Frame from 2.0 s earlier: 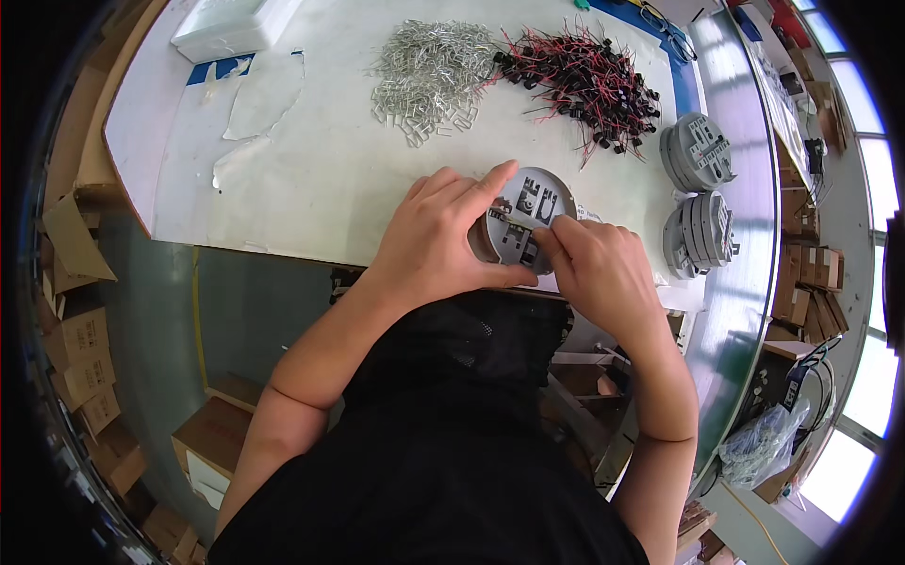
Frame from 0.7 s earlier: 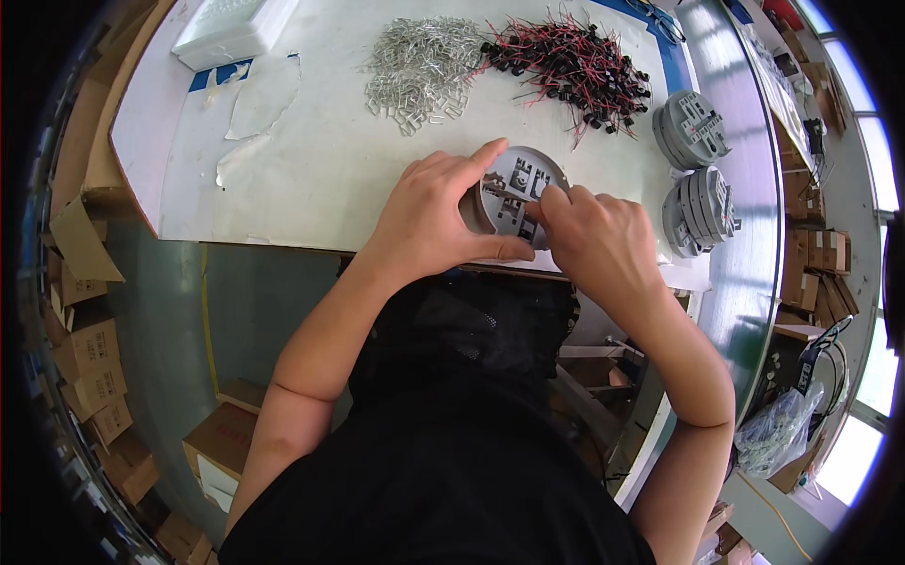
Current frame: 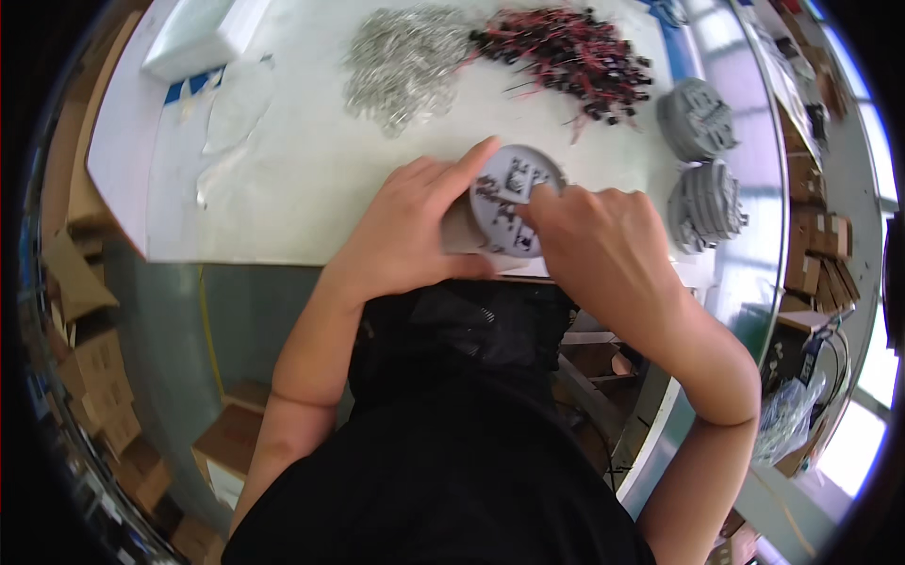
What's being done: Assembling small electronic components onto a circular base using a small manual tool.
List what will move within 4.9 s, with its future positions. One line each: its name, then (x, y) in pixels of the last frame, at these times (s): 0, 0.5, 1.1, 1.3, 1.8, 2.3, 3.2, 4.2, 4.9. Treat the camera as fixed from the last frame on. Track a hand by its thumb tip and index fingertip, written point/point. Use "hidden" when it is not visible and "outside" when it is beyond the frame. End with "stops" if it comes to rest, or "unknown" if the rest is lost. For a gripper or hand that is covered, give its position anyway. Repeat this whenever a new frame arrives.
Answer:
round gray plastic base: (515, 201) (727, 182) (736, 412) stops
round gray plastic base: (723, 201) (723, 201) (723, 201) (727, 203) (507, 209) (503, 211) (499, 213) (509, 204) (508, 206)
slim metal hand tool: (509, 203) (658, 198) (752, 203) (724, 183) (588, 119) (537, 95) (614, 169) (527, 209) (602, 238)
small black component with red wires: hidden hidden hidden hidden hidden hidden (549, 195) hidden (549, 219)
left hand: (505, 262)/(503, 142) (458, 202)/(469, 172) (455, 200)/(462, 176) (471, 220)/(473, 172) (504, 252)/(505, 141) (508, 257)/(509, 151) (522, 226)/(519, 177) (510, 223)/(519, 200) (525, 222)/(519, 194)
right hand: (542, 219)/(569, 222) (716, 211)/(758, 200) (742, 203)/(737, 229) (742, 209)/(745, 224) (566, 143)/(578, 146) (539, 111)/(537, 98) (554, 186)/(548, 178) (565, 226)/(556, 217) (614, 190)/(591, 214)

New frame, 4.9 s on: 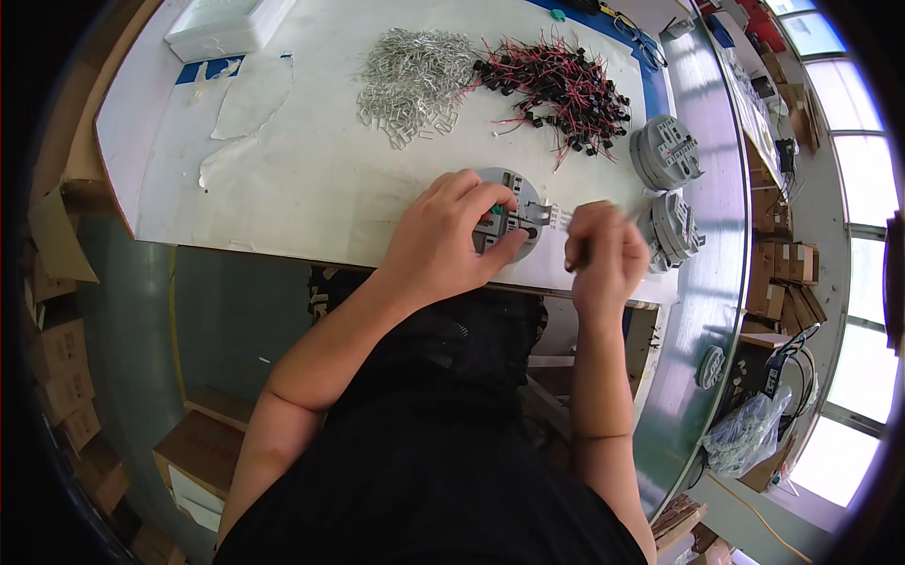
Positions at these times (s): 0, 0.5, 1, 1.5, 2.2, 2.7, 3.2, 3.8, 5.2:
round gray plastic base: (501, 215) (499, 214) (501, 217) (497, 217) (496, 216) (495, 215) (492, 220) (480, 220) (514, 221)
slim metal hand tool: (580, 250) (611, 232) (463, 99) (555, 115) (537, 137) (534, 151) (571, 164) (587, 156) (512, 227)
left hand: (509, 235)/(506, 209) (505, 238)/(508, 206) (481, 234)/(480, 214) (477, 216)/(480, 174) (481, 221)/(482, 173) (481, 221)/(483, 171) (499, 186)/(506, 160) (505, 201)/(521, 160) (504, 275)/(492, 165)
right hand: (592, 208)/(571, 229) (586, 198)/(560, 226) (458, 119)/(453, 110) (532, 157)/(533, 149) (521, 181)/(535, 150) (512, 181)/(527, 192) (551, 174)/(541, 190) (567, 169)/(546, 182) (528, 239)/(548, 251)

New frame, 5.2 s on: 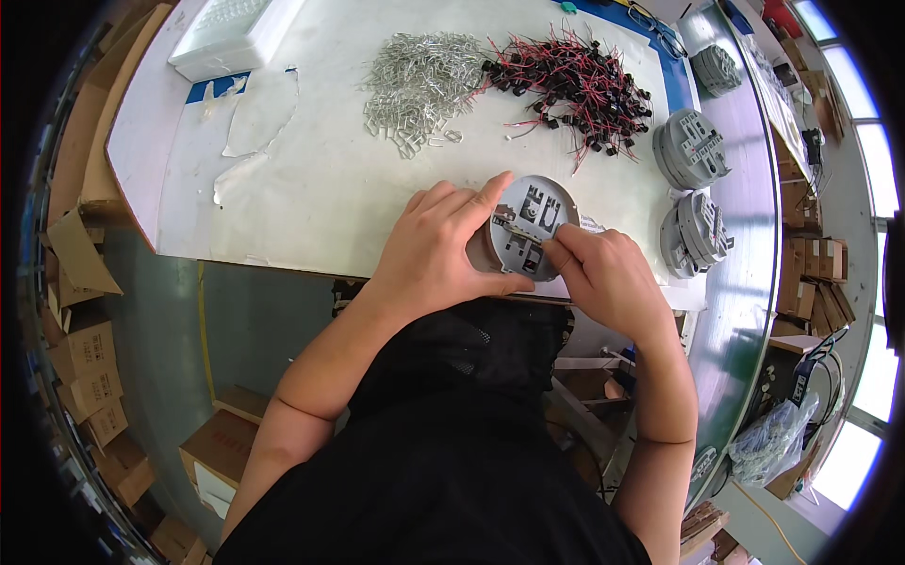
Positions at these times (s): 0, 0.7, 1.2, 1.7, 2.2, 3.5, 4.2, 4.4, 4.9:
round gray plastic base: (533, 227) (530, 224) (541, 219) (546, 221) (551, 222) (771, 305) (777, 363) stops
round gray plastic base: (706, 229) (706, 229) (706, 229) (706, 229) (706, 229) (706, 229) (671, 209) (528, 225) (527, 224)
slim metal hand tool: (530, 234) (535, 233) (523, 232) (522, 225) (523, 232) (790, 323) (703, 244) (625, 194) (671, 171)
left hand: (522, 285)/(506, 172) (525, 290)/(510, 174) (526, 287)/(510, 169) (521, 286)/(509, 171) (526, 292)/(511, 175) (469, 188)/(483, 165) (472, 238)/(465, 170) (511, 266)/(522, 167) (505, 245)/(517, 182)
right hand: (547, 247)/(568, 259) (556, 244)/(572, 254) (548, 245)/(567, 255) (560, 243)/(570, 249) (575, 267)/(577, 269) (781, 308)/(777, 313) (702, 224)/(702, 237) (595, 183)/(607, 188) (629, 176)/(631, 170)

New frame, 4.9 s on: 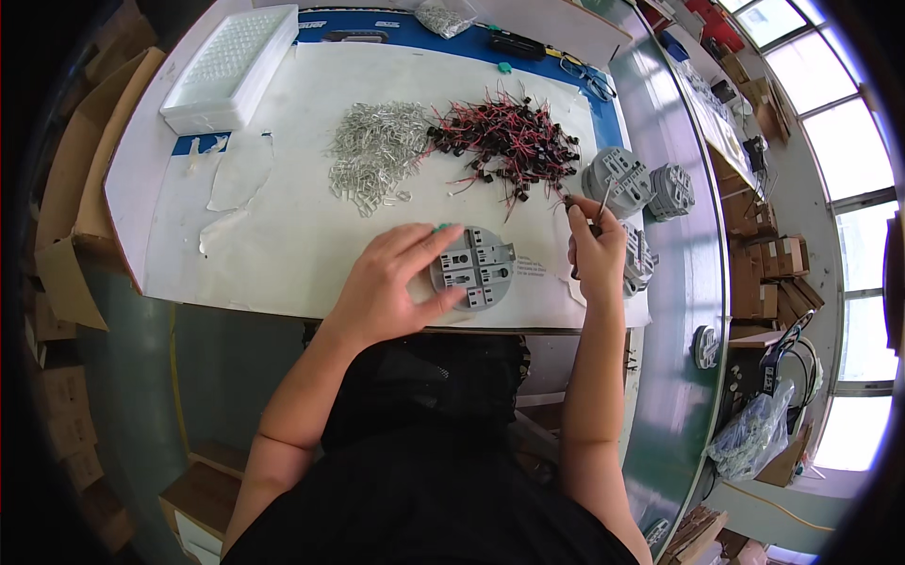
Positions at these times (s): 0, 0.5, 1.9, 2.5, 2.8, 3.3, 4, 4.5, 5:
round gray plastic base: (472, 267) (473, 269) (475, 267) (479, 263) (481, 267) (481, 269) (477, 268) (464, 283) (463, 284)
slim metal hand tool: (602, 206) (583, 233) (521, 264) (498, 265) (505, 275) (616, 260) (551, 272) (442, 195) (473, 169)
small black component with red wires: (568, 202) (526, 246) (503, 273) (502, 274) (501, 275) (501, 276) (504, 275) (493, 290) (494, 287)
left hand: (454, 286)/(460, 231) (456, 253)/(457, 211) (476, 276)/(461, 270) (480, 265)/(486, 223) (486, 262)/(485, 224) (487, 262)/(484, 225) (462, 244)/(473, 215) (448, 269)/(459, 245) (446, 269)/(456, 241)
right hand: (563, 216)/(566, 211) (523, 253)/(532, 242) (514, 277)/(513, 261) (513, 277)/(517, 267) (510, 285)/(510, 273) (556, 252)/(535, 253) (526, 263)/(524, 261) (445, 207)/(446, 191) (423, 188)/(428, 180)

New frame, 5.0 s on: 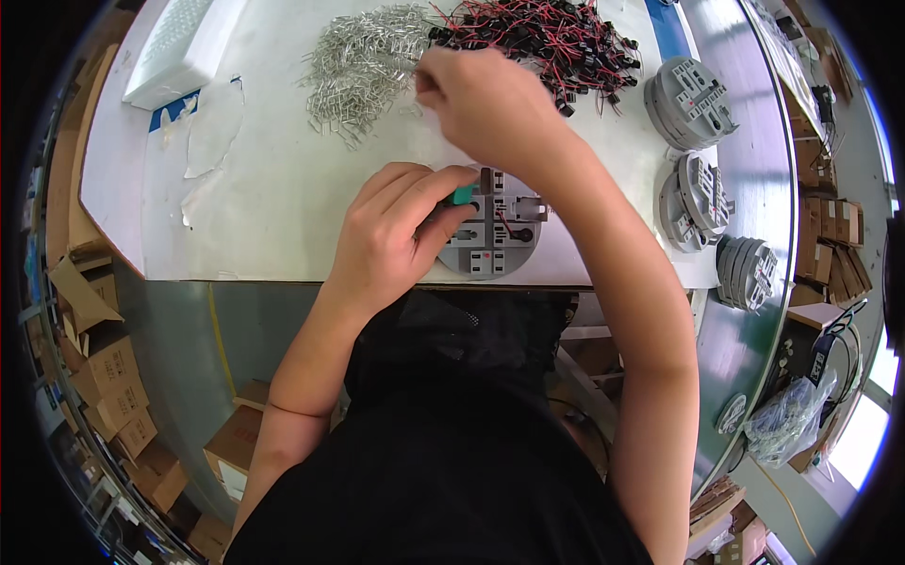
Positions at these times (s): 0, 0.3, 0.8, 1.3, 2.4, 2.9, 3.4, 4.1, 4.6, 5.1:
round gray plastic base: (488, 225) (482, 219) (471, 225) (472, 232) (562, 256) (545, 252) (581, 250) (472, 224) (482, 224) (482, 219)
stack of round gray bases: (745, 273) (745, 273) (745, 273) (745, 273) (745, 273) (731, 351) (723, 52) (685, 31) stops
slim metal hand tool: (493, 77) (518, 56) (531, 127) (551, 124) hidden hidden hidden hidden (499, 222) (492, 228)
small black component with red wires: (525, 234) (525, 237) (526, 236) (527, 236) (503, 223) (513, 231) (524, 238) hidden hidden hidden
left hand: (463, 209)/(470, 175) (454, 204)/(459, 172) (457, 199)/(462, 165) (459, 199)/(465, 164) (468, 189)/(492, 154) (473, 198)/(496, 158) (518, 238)/(518, 136) (481, 272)/(437, 148) (491, 288)/(467, 161) (493, 288)/(469, 160)
right hand: (431, 106)/(438, 96) (495, 100)/(501, 97) (512, 177)/(524, 146) (514, 168)/(532, 161) (672, 307)/(709, 295) (694, 350)/(746, 354) (703, 79)/(739, 48) (676, 199)/(658, 204) (518, 236)/(546, 249) (512, 238)/(534, 252)

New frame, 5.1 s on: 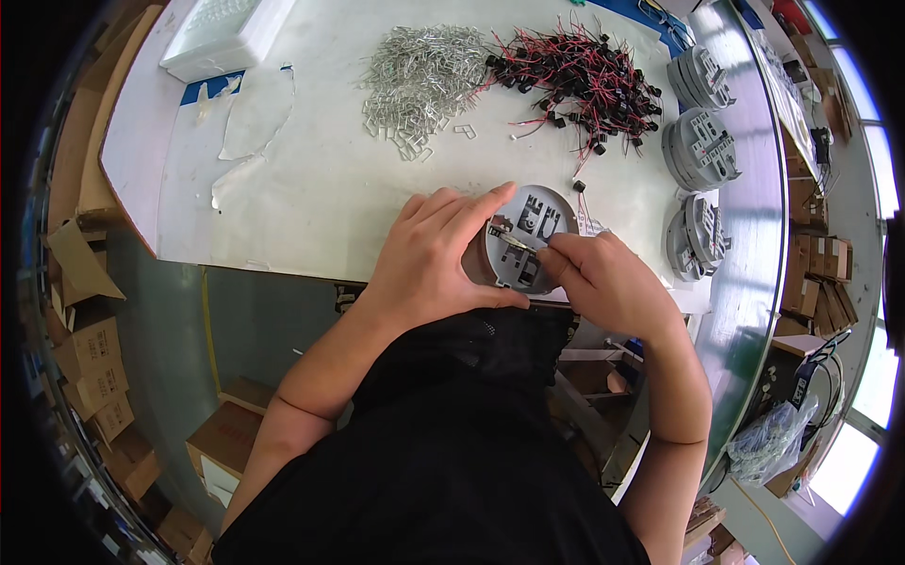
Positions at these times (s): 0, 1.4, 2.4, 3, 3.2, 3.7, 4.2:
round gray plastic base: (530, 239) (559, 241) (767, 343) stops
round gray plastic base: (706, 234) (706, 234) (698, 220) (500, 223) (499, 227) (507, 222) (510, 227)
slim metal hand tool: (523, 247) (528, 252) hidden (497, 87) (476, 93) (573, 111) (560, 136)
left hand: (521, 302)/(515, 184) (490, 243)/(509, 202) (454, 237)/(456, 199) (492, 276)/(492, 181) (491, 275)/(491, 187) (499, 275)/(497, 180) (495, 279)/(497, 183)
right hand: (542, 258)/(558, 272) (520, 282)/(543, 256) (731, 234)/(730, 249) (488, 134)/(509, 128) (470, 138)/(490, 130) (540, 158)/(547, 147) (531, 190)/(549, 158)

